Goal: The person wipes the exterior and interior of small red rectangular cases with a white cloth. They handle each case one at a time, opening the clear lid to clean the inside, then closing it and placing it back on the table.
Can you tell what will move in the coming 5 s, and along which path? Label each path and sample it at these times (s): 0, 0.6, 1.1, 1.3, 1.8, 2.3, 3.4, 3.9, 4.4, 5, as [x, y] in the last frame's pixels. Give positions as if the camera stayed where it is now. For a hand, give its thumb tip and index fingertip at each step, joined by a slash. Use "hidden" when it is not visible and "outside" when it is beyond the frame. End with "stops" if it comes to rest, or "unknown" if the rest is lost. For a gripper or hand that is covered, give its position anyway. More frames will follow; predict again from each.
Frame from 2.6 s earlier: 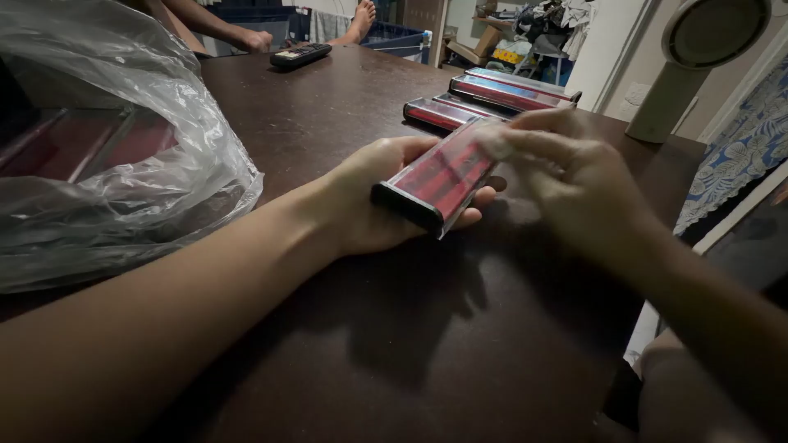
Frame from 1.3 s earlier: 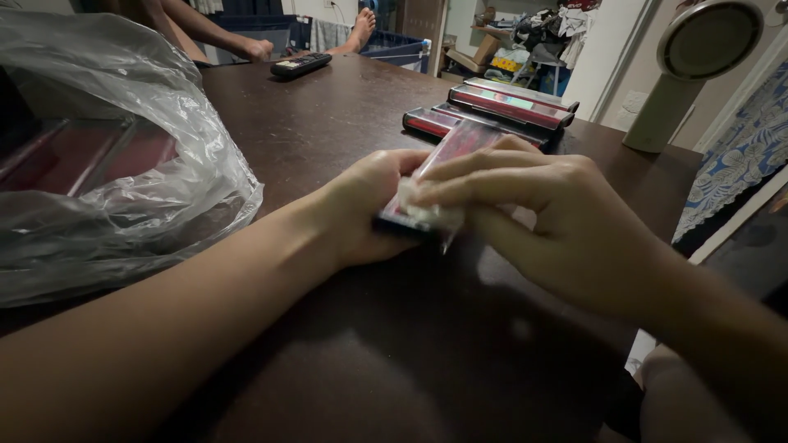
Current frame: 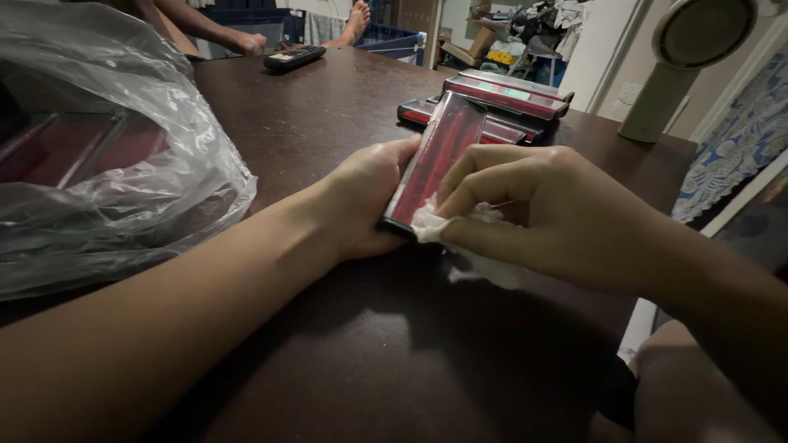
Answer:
red and black rectangular case with clear lid: [433, 166] [443, 161] [446, 185] [447, 187] [438, 184] [440, 179] [429, 161] [425, 160] [411, 167] [428, 161]
white cloth: [446, 229] [431, 229] [487, 127] [468, 145] [479, 158] [486, 145] [509, 157] [531, 135] [456, 135] [484, 116]
left hand: [422, 141]/[463, 154] [427, 138]/[468, 158] [448, 144]/[486, 165] [447, 144]/[483, 168] [422, 129]/[465, 152] [447, 148]/[467, 170] [450, 165]/[454, 167] [435, 137]/[452, 149] [407, 114]/[436, 134] [421, 126]/[441, 159]
right hand: [448, 242]/[442, 232] [420, 234]/[412, 223] [503, 138]/[503, 131] [474, 146]/[469, 141] [500, 144]/[497, 142] [500, 155]/[493, 155] [542, 122]/[516, 175] [622, 133]/[587, 145] [496, 181]/[474, 180] [514, 131]/[479, 145]

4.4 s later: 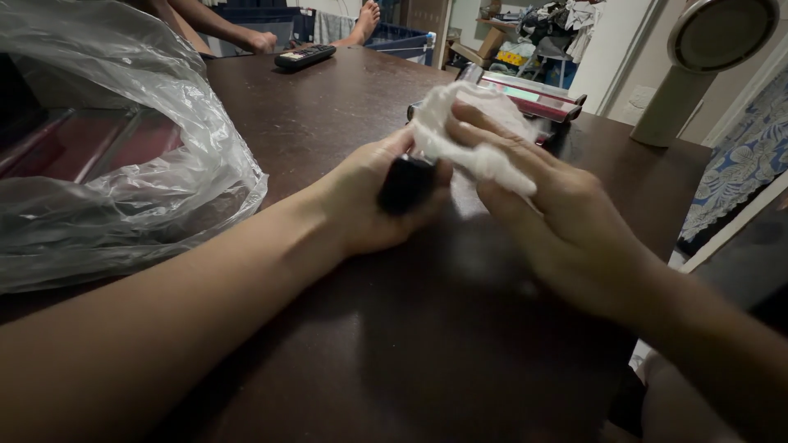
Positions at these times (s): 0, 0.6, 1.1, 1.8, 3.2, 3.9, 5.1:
red and black rectangular case with clear lid: [419, 170] [436, 164] [446, 150] [424, 182] [431, 187] [424, 197] [436, 201]
white cloth: [465, 138] [495, 119] [533, 109] [488, 125] [497, 141] [428, 177] [457, 167]
left hand: [415, 115]/[445, 136] [430, 127]/[449, 162] [438, 132]/[470, 164] [433, 114]/[474, 157] [452, 119]/[486, 160] [427, 137]/[458, 159] [442, 134]/[472, 158]
right hand: [507, 185]/[484, 183] [527, 135]/[489, 148] [590, 88]/[522, 100] [525, 104]/[493, 135] [499, 143]/[498, 109] [441, 195]/[461, 130] [456, 167]/[476, 113]

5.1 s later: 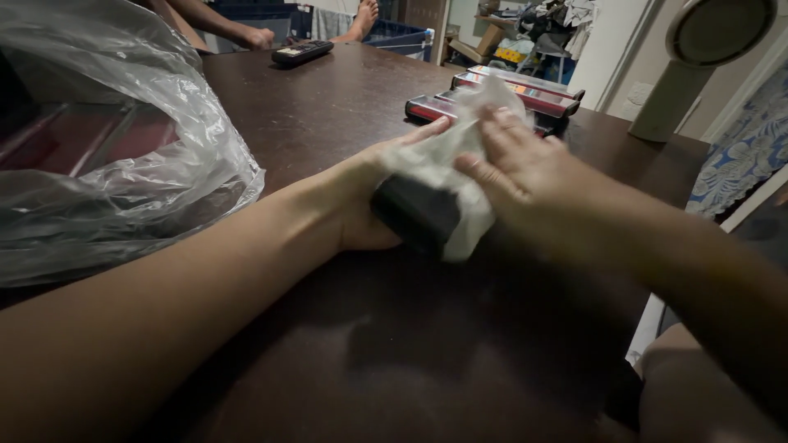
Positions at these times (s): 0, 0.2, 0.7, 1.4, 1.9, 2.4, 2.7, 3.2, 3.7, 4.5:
white cloth: [458, 160] [406, 205] [486, 139] [462, 143] [465, 154] [460, 153] [406, 191] [412, 172] [479, 156] [407, 191]
left hand: [443, 126]/[474, 152] [440, 137]/[471, 145] [449, 126]/[476, 159] [452, 144]/[465, 160] [449, 158]/[468, 169] [447, 159]/[464, 175] [451, 148]/[467, 167] [458, 142]/[475, 164] [450, 145]/[473, 166] [453, 166]/[461, 177]
right hand: [457, 160]/[478, 106] [415, 252]/[437, 153] [495, 147]/[487, 139] [470, 159]/[474, 124] [473, 164]/[467, 137] [472, 163]/[480, 126] [419, 231]/[451, 150] [404, 229]/[429, 129] [483, 159]/[472, 162] [439, 195]/[465, 142]

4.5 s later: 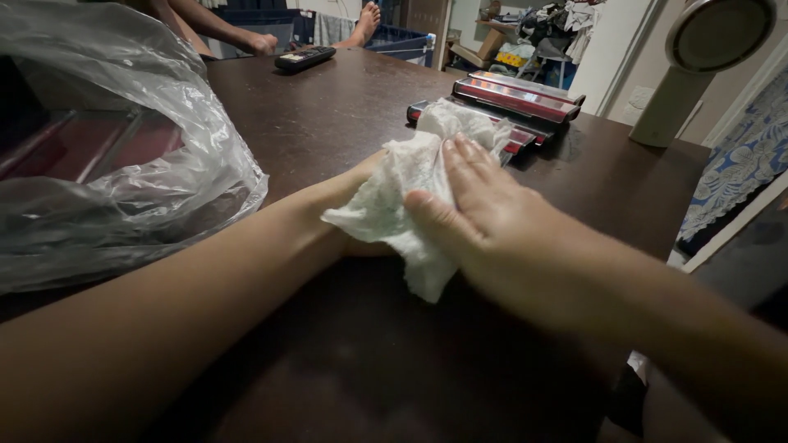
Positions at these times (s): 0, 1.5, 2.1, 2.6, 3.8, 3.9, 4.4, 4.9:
white cloth: [406, 199] [416, 192] [442, 170] [451, 162] [462, 227] [464, 242] [473, 244] [487, 241]
left hand: [451, 175]/[460, 185] [453, 155]/[470, 182] [447, 171]/[463, 173] [451, 160]/[468, 170] [441, 144]/[468, 165] [442, 145]/[479, 165] [444, 142]/[472, 173] [443, 140]/[476, 168]
right hand: [438, 204]/[463, 152] [442, 201]/[464, 146] [453, 180]/[468, 132] [465, 172]/[478, 130] [490, 205]/[470, 206] [478, 187]/[464, 165] [488, 190]/[475, 143] [495, 186]/[478, 151]

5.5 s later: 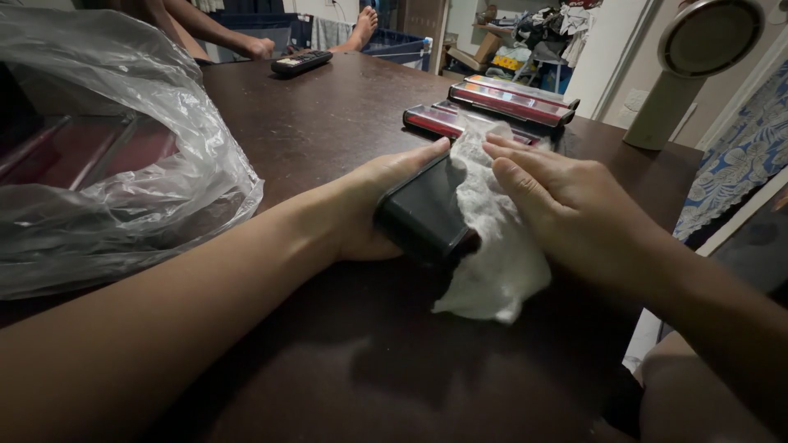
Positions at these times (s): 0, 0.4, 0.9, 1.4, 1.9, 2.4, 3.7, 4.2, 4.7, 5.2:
red and black rectangular case with clear lid: [438, 202] [438, 198] [437, 210] [455, 168] [445, 177] [413, 207] [449, 202] [446, 206] [452, 191] [449, 190]
white cloth: [495, 236] [511, 235] [491, 219] [434, 271] [450, 257] [441, 217] [555, 113] [458, 151] [489, 118] [469, 125]
left hand: [445, 141]/[460, 179] [447, 138]/[477, 177] [460, 140]/[490, 176] [439, 137]/[465, 192] [453, 157]/[470, 186] [434, 141]/[469, 171] [474, 167]/[482, 195] [438, 136]/[489, 144] [443, 155]/[478, 172] [451, 154]/[481, 173]
right hand: [496, 168]/[481, 148] [508, 165]/[493, 151] [496, 151]/[497, 146] [460, 250]/[445, 205] [472, 229]/[446, 195] [424, 234]/[445, 145] [565, 115]/[574, 82] [474, 215]/[448, 142] [519, 198]/[489, 138] [509, 181]/[479, 136]

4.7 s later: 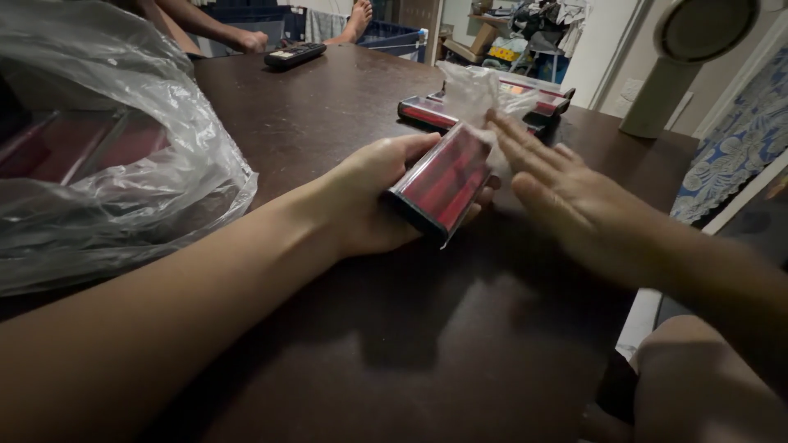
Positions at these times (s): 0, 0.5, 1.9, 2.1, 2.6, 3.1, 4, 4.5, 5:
red and black rectangular case with clear lid: [448, 177] [445, 176] [441, 184] [439, 182] [440, 175] [438, 183] [416, 137] [413, 134] [419, 139]
white cloth: [485, 101] [465, 109] [542, 180] [542, 170] [534, 170] [537, 166] [429, 152] [453, 152] [452, 151]
left hand: [439, 140]/[474, 157] [447, 140]/[477, 158] [445, 134]/[476, 189] [444, 130]/[483, 182] [444, 129]/[478, 171] [446, 135]/[481, 179] [399, 112]/[441, 127] [385, 93]/[396, 116] [404, 97]/[433, 110]
right hand: [516, 182]/[485, 122] [506, 165]/[475, 120] [544, 142]/[526, 143] [542, 138]/[528, 135] [547, 143]/[523, 134] [547, 133]/[531, 133] [454, 196]/[444, 158] [443, 180]/[463, 134] [466, 158]/[459, 130]

